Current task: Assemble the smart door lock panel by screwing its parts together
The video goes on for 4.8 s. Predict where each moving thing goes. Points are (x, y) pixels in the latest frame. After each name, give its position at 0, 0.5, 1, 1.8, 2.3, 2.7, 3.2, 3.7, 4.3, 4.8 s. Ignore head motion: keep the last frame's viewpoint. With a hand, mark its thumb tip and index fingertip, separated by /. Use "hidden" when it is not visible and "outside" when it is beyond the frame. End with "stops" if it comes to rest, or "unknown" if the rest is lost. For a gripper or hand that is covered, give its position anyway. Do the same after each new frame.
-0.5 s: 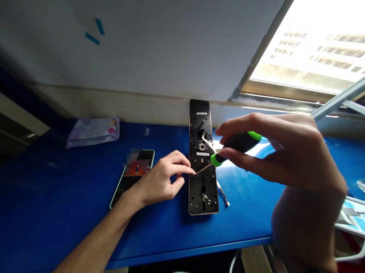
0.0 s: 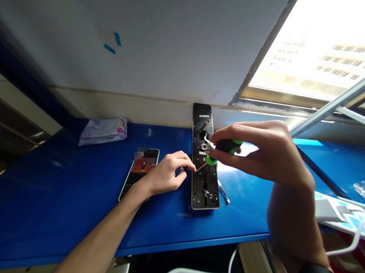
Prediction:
green and black screwdriver: (218, 154) (216, 151) (219, 153) (218, 155) (216, 159) (220, 169) (218, 165) (219, 162) stops
left hand: (182, 170)/(197, 172) (184, 171)/(193, 174) (196, 178)/(196, 173) (197, 178)/(194, 175) (198, 179)/(196, 170) (200, 182)/(198, 155) stops
right hand: (210, 152)/(212, 149) (207, 151)/(216, 150) (209, 156)/(213, 151) (204, 151)/(218, 152) (206, 159)/(203, 155) (215, 163)/(191, 151) (215, 162)/(193, 153) (218, 162)/(199, 157) (217, 163)/(201, 149) (218, 161)/(204, 157)

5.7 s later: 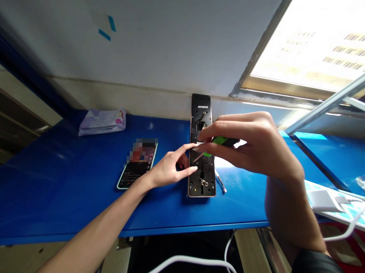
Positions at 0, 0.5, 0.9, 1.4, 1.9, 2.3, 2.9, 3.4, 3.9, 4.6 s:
green and black screwdriver: (213, 146) (213, 144) (214, 145) (213, 143) (213, 141) (215, 141) (215, 140) (231, 134) (280, 136) (307, 141)
small black screw: (193, 162) (193, 162) (193, 162) (191, 161) (192, 160) (192, 161) (191, 160) (195, 159) (229, 156) (245, 158)
left hand: (197, 169)/(198, 146) (197, 168)/(198, 147) (196, 169)/(199, 148) (196, 170)/(199, 149) (195, 169)/(199, 151) (196, 169)/(199, 151) (196, 168)/(199, 152) (195, 160)/(194, 161) (228, 158)/(228, 159) (238, 155)/(241, 160)
right hand: (200, 145)/(199, 147) (205, 142)/(196, 144) (200, 144)/(197, 142) (208, 144)/(192, 136) (202, 150)/(195, 136) (202, 150)/(197, 139) (216, 143)/(198, 131) (233, 135)/(217, 124) (274, 135)/(254, 120) (302, 141)/(285, 127)

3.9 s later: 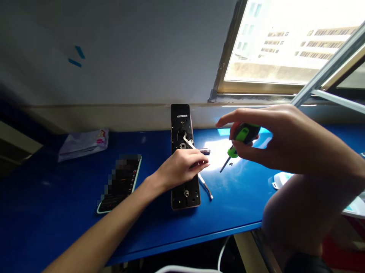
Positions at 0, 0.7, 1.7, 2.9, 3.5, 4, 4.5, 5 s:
green and black screwdriver: (238, 143) (273, 141) (268, 144) (169, 200) (172, 207) (181, 207) (176, 209) (180, 204)
small black screw: (209, 163) (231, 161) hidden hidden hidden hidden hidden hidden
left hand: (208, 166)/(209, 166) (225, 159)/(228, 164) (223, 156)/(228, 158) (165, 205)/(177, 199) (166, 208)/(177, 205) (175, 208)/(179, 192) (180, 209)/(181, 188) (179, 209)/(181, 190)
right hand: (234, 142)/(214, 130) (267, 141)/(252, 130) (256, 149)/(242, 135) (165, 202)/(142, 186) (171, 211)/(143, 198) (149, 212)/(172, 209) (135, 217)/(151, 204) (152, 201)/(161, 194)

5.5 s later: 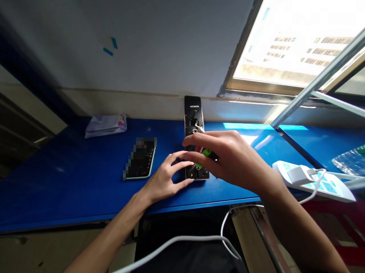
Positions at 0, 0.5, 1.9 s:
right hand: (184, 157)/(183, 149) (190, 153)/(179, 149) (201, 160)/(178, 144)

